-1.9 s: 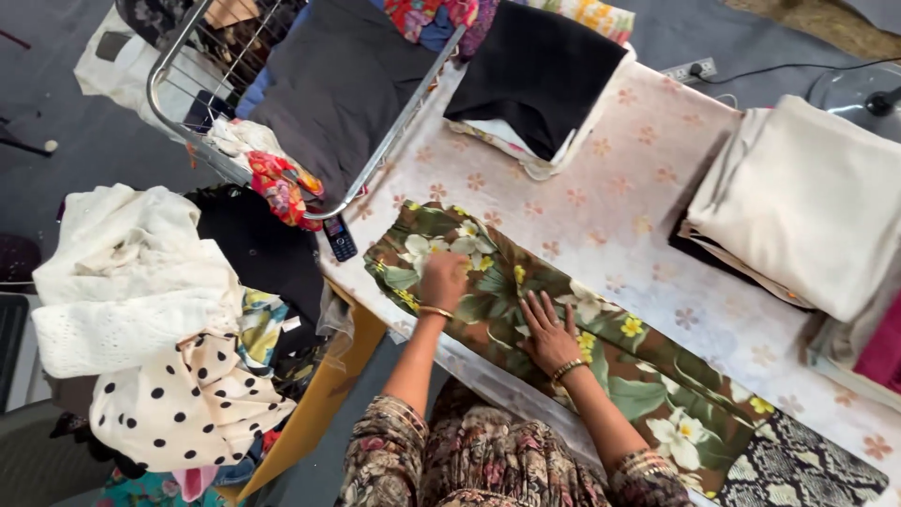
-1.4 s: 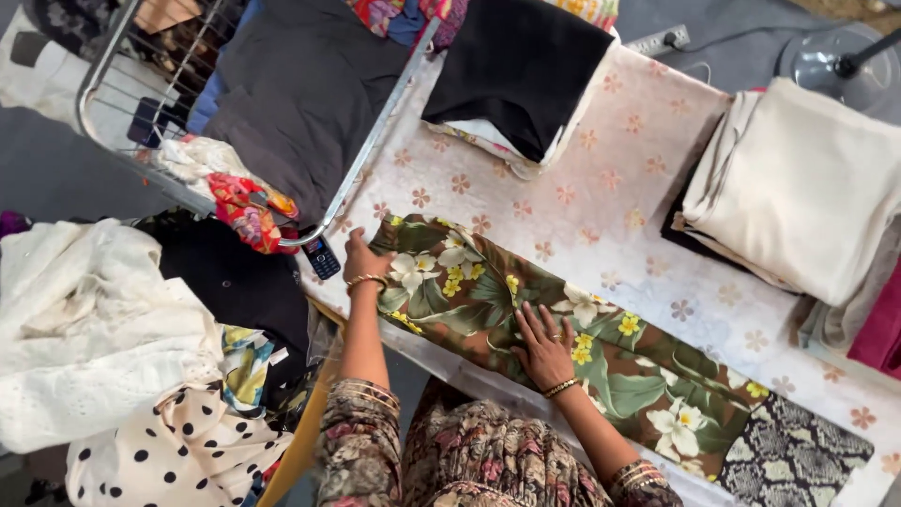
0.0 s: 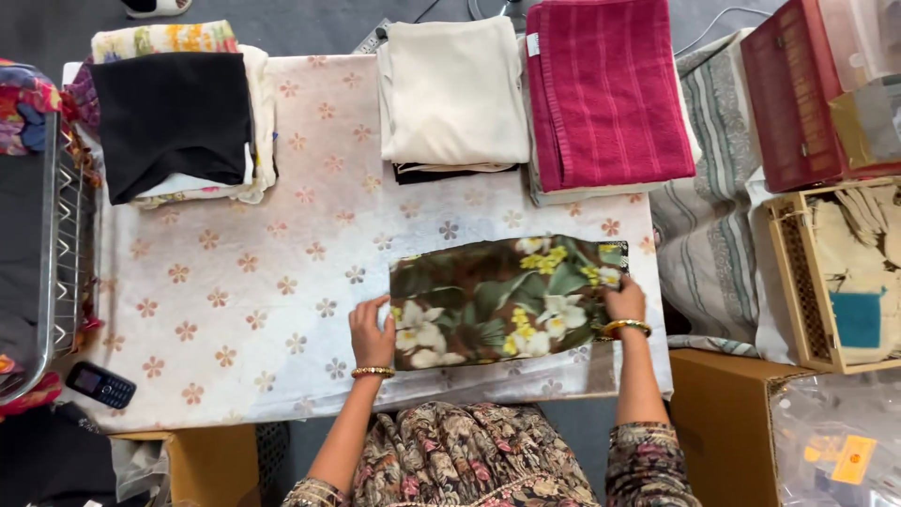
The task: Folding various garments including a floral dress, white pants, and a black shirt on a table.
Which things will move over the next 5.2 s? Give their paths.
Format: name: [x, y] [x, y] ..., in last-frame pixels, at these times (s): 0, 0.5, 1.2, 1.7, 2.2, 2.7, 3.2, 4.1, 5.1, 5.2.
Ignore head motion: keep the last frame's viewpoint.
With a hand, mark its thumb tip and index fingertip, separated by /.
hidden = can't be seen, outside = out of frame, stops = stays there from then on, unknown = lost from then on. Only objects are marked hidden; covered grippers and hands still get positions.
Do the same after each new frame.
green and brown floral dress with snakeskin trim: [507, 301] [511, 304] [523, 298] [457, 284] [420, 287] [406, 292] [400, 290] [404, 290] [392, 290] [391, 289]
left hand: [392, 317]/[388, 298] [425, 303]/[409, 278] [572, 303]/[568, 266] [335, 290]/[390, 280] [338, 314]/[290, 276] [308, 309]/[269, 281] [305, 311]/[267, 284] [298, 312]/[270, 291] [275, 291]/[266, 290] [277, 292]/[267, 292]
right hand: [597, 287]/[607, 275] [601, 295]/[614, 286] [591, 300]/[594, 275] [366, 315]/[382, 278] [426, 281]/[426, 266] [496, 238]/[508, 244] [486, 249]/[490, 240] [489, 233]/[494, 213] [438, 238]/[439, 230] [437, 235]/[442, 227]

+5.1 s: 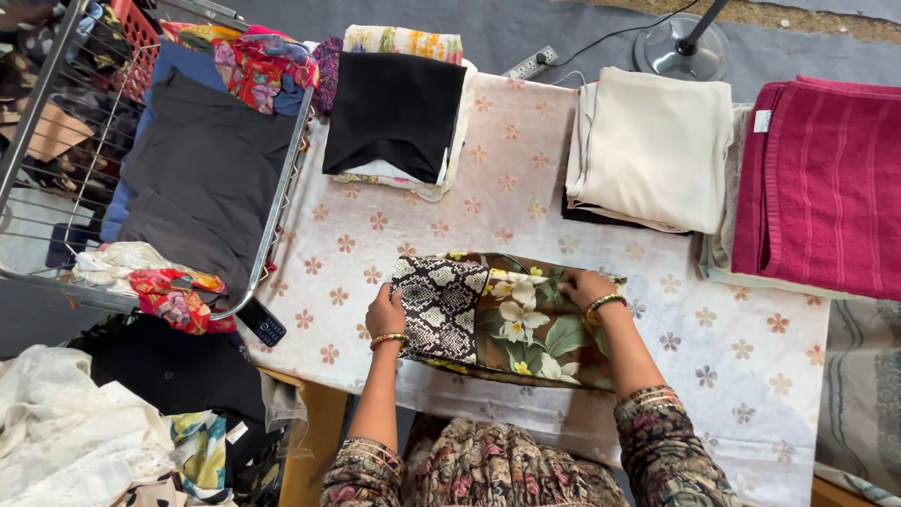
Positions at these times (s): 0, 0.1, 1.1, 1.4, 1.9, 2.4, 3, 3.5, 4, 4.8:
green and brown floral dress with snakeskin trim: [504, 318] [504, 317] [509, 319] [507, 320] [537, 317] [549, 321] [553, 322] [550, 322] [538, 319] [528, 335]
left hand: [401, 289]/[392, 286] [402, 291]/[392, 287] [417, 304]/[386, 295] [410, 302]/[383, 291] [482, 310]/[465, 280] [581, 356]/[576, 320] [510, 339]/[487, 310] [506, 351]/[490, 312] [469, 335]/[435, 325] [510, 367]/[463, 350]
right hand: [562, 281]/[563, 274] [563, 278]/[569, 272] [488, 406]/[481, 364] [482, 393]/[476, 358] [528, 337]/[518, 317] [581, 328]/[587, 317] [589, 346]/[616, 333] [584, 353]/[593, 340] [590, 335]/[620, 319] [580, 346]/[584, 327]

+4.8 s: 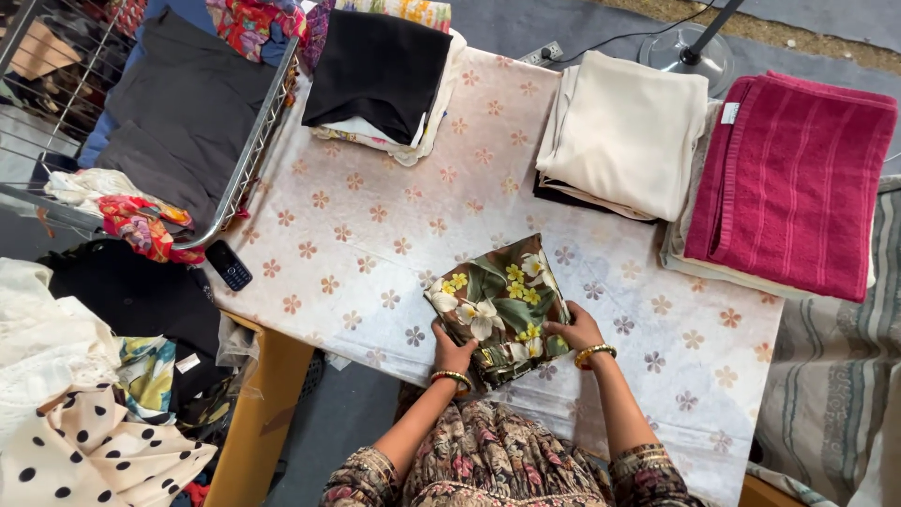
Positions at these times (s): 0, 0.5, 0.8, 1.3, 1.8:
green and brown floral dress with snakeskin trim: [498, 310] [520, 298] [524, 293] [504, 321] [505, 316]
left hand: [477, 340]/[434, 320] [530, 275]/[557, 242] [522, 256]/[525, 230] [469, 290]/[456, 271] [484, 279]/[473, 271]
right hand: [546, 325]/[554, 308] [571, 290]/[561, 265] [562, 324]/[573, 327] [524, 337]/[552, 331] [534, 339]/[555, 318]

